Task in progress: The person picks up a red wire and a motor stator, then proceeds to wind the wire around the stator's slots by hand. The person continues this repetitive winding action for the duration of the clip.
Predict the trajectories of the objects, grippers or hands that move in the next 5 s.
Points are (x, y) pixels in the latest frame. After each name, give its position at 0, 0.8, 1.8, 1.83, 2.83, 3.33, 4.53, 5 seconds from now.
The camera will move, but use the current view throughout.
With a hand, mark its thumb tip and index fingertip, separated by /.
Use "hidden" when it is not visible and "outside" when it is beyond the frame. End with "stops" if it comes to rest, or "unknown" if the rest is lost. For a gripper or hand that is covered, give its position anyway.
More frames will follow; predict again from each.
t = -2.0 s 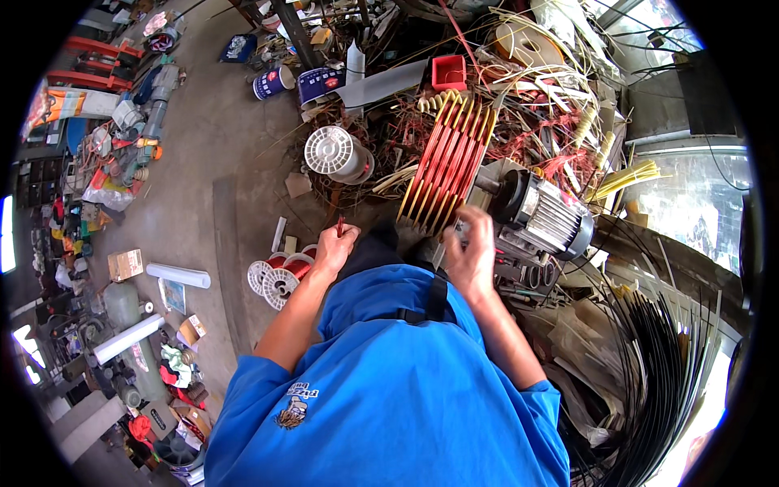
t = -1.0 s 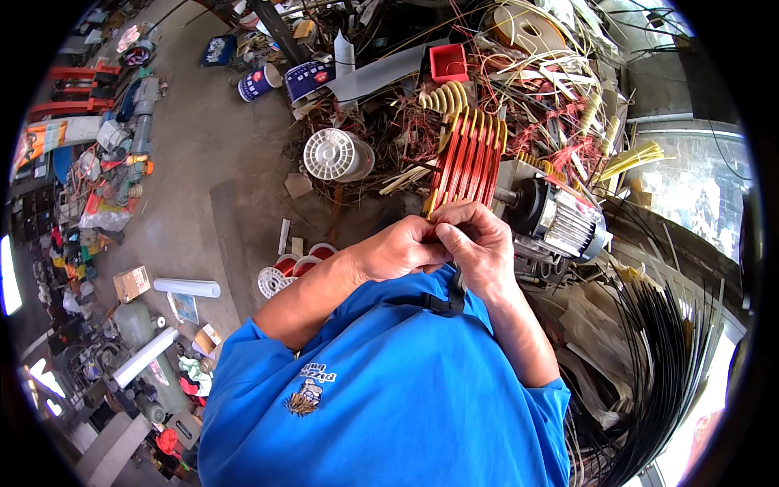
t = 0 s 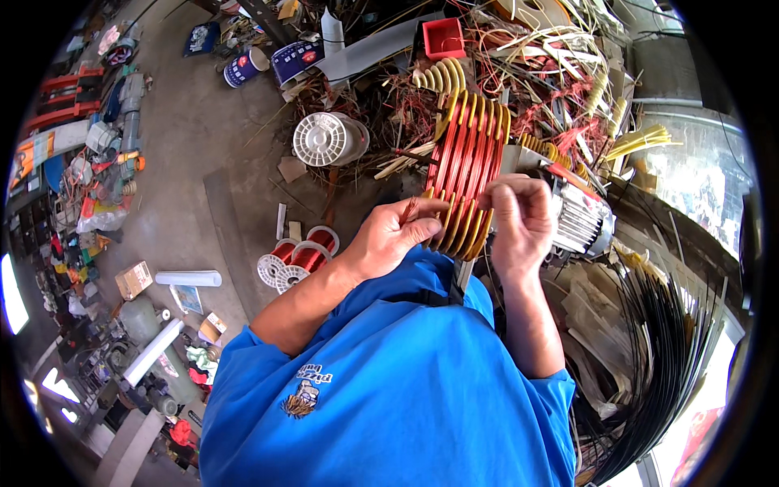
bundle of short red wires: (407, 213) (418, 156) (423, 148) (425, 148) (412, 154) (412, 136) (401, 157) (404, 179)
yellow slotted winding form with red coils: (465, 173) (462, 172) (465, 169) (467, 168) (459, 159) (461, 154) (462, 174) (462, 171)
left hand: (436, 221)/(448, 210) (439, 158)/(425, 180) (434, 152)/(434, 159) (437, 152)/(437, 158) (423, 152)/(421, 154) (432, 141)/(431, 145) (423, 164)/(434, 164) (431, 193)/(445, 207)
right hand: (498, 188)/(503, 191) (464, 206)/(473, 205) (448, 161)/(456, 162) (448, 165)/(453, 164) (428, 152)/(434, 144) (421, 166)/(428, 156) (445, 162)/(451, 148) (443, 159)/(440, 148)

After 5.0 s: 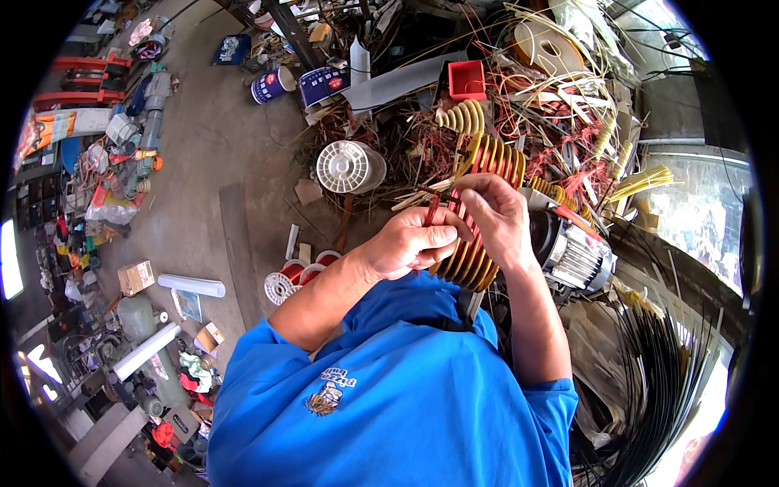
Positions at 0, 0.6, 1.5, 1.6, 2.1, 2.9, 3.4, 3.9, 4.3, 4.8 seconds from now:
bundle of short red wires: (431, 213) (447, 227) (433, 207) (432, 204) (426, 195) hidden hidden hidden hidden hidden
yellow slotted winding form with red coils: (480, 211) (480, 211) (482, 210) (482, 211) (480, 210) (478, 212) (476, 205) (472, 202) (473, 203) (471, 196)
left hand: (454, 227)/(464, 241) (463, 238)/(472, 246) (456, 198)/(466, 182) (455, 191)/(469, 175) (438, 197)/(440, 181) (462, 201)/(458, 197) (451, 194)/(446, 198) (446, 191)/(444, 193) (449, 194)/(442, 197) (443, 187)/(445, 190)
right hand: (465, 198)/(462, 188) (516, 184)/(515, 187) (488, 246)/(496, 248) (485, 247)/(493, 247) (481, 236)/(485, 235) (487, 199)/(492, 202) (456, 206)/(466, 202) (453, 204)/(460, 200) (457, 191)/(464, 187) (448, 209)/(452, 200)

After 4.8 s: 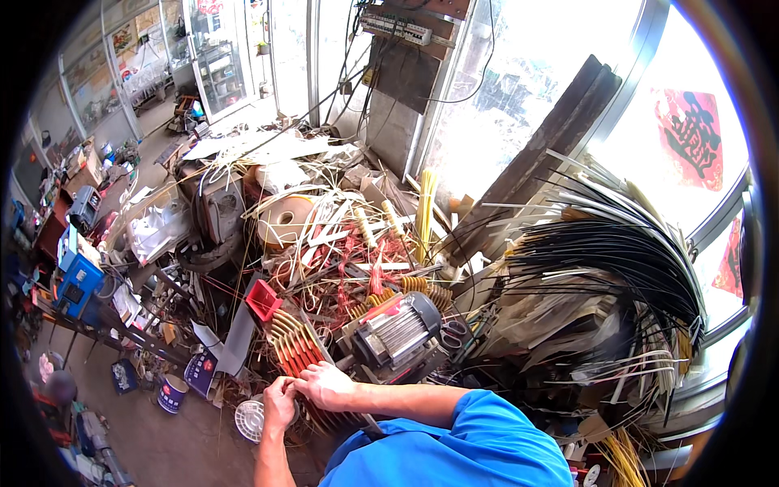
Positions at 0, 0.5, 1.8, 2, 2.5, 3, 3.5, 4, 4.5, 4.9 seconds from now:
bundle of short red wires: hidden hidden (291, 407) (291, 404) (298, 407) (296, 407) (306, 419) (296, 407) (282, 413) (286, 414)
left hand: (294, 386)/(298, 386) (293, 384)/(299, 384) (310, 404)/(318, 408) (309, 403)/(319, 404) (308, 402)/(324, 397) (305, 403)/(319, 413) (318, 407)/(323, 398) (308, 399)/(315, 397) (291, 401)/(299, 395) (299, 404)/(304, 398)
right hand: (305, 395)/(303, 389) (303, 397)/(306, 384) (287, 397)/(285, 397) (287, 393)/(288, 395) (294, 377)/(295, 377) (294, 389)/(296, 391) (319, 351)/(323, 351) (335, 413)/(332, 408) (343, 394)/(339, 391) (335, 385)/(335, 382)

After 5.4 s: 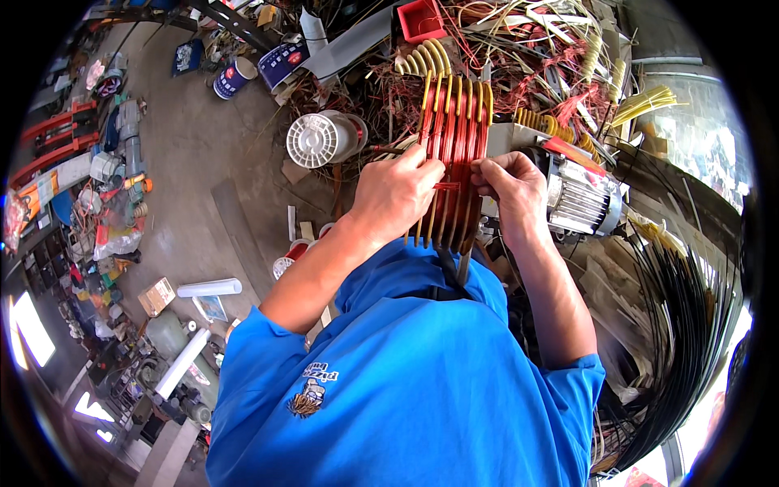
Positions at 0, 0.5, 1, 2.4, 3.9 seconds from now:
bundle of short red wires: (442, 186) (409, 156) (424, 160) (439, 161) (413, 187)
left hand: (432, 184)/(436, 169) (434, 165)/(435, 165) (433, 167)/(433, 156) (437, 168)/(429, 173) (435, 206)/(440, 212)
right hand: (484, 160)/(487, 166) (444, 175)/(451, 162) (450, 168)/(457, 165) (451, 168)/(462, 162) (422, 186)/(422, 186)

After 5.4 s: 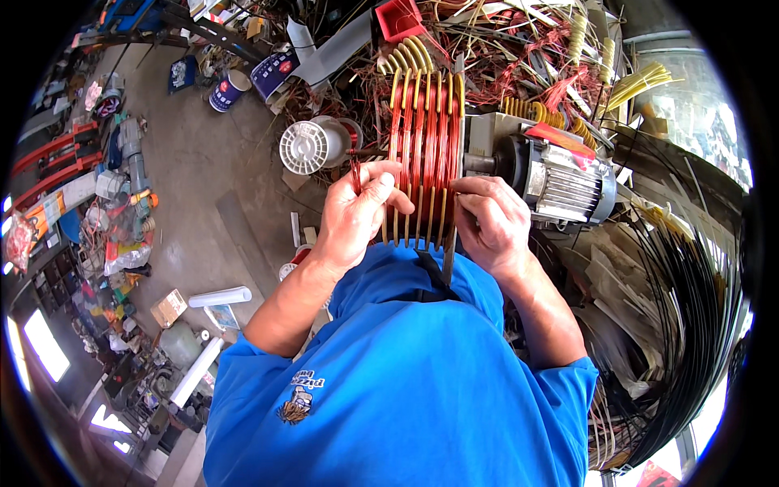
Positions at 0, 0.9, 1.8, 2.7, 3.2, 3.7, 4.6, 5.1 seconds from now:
bundle of short red wires: (357, 174) (359, 184) (366, 195) (365, 183) (369, 177) (361, 184) (360, 185) (407, 172)
left hand: (385, 175)/(401, 168) (391, 183)/(403, 183) (399, 196)/(408, 192) (406, 187)/(415, 182) (410, 178)/(410, 165) (400, 182)/(406, 177) (400, 184)/(407, 180) (414, 172)/(414, 153)
right hand: (458, 207)/(465, 200) (468, 171)/(475, 172) (456, 158)/(459, 153) (447, 217)/(456, 216) (459, 175)/(468, 172) (457, 164)/(462, 156) (456, 156)/(458, 155) (467, 144)/(473, 146)

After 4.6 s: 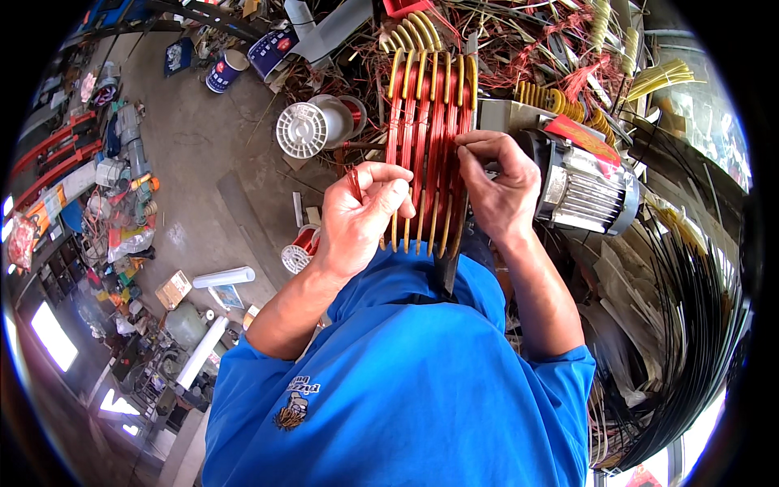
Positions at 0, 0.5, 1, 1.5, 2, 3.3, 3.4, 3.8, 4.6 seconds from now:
bundle of short red wires: (355, 185) (409, 169) (424, 143) (395, 185) (414, 178) (427, 180) (406, 172) (417, 143) (379, 176)
left hand: (401, 185)/(409, 179) (417, 169)/(418, 147) (427, 145)/(422, 140) (420, 170)/(420, 170) (420, 166)/(424, 154) (429, 181)/(425, 175) (427, 167)/(423, 165) (422, 149)/(427, 141) (413, 190)/(437, 186)
right hand: (466, 152)/(468, 151) (479, 138)/(486, 141) (473, 133)/(475, 136) (430, 175)/(436, 165) (441, 172)/(450, 172) (446, 155)/(447, 145) (454, 145)/(462, 134) (443, 168)/(446, 157) (438, 141)/(440, 131)

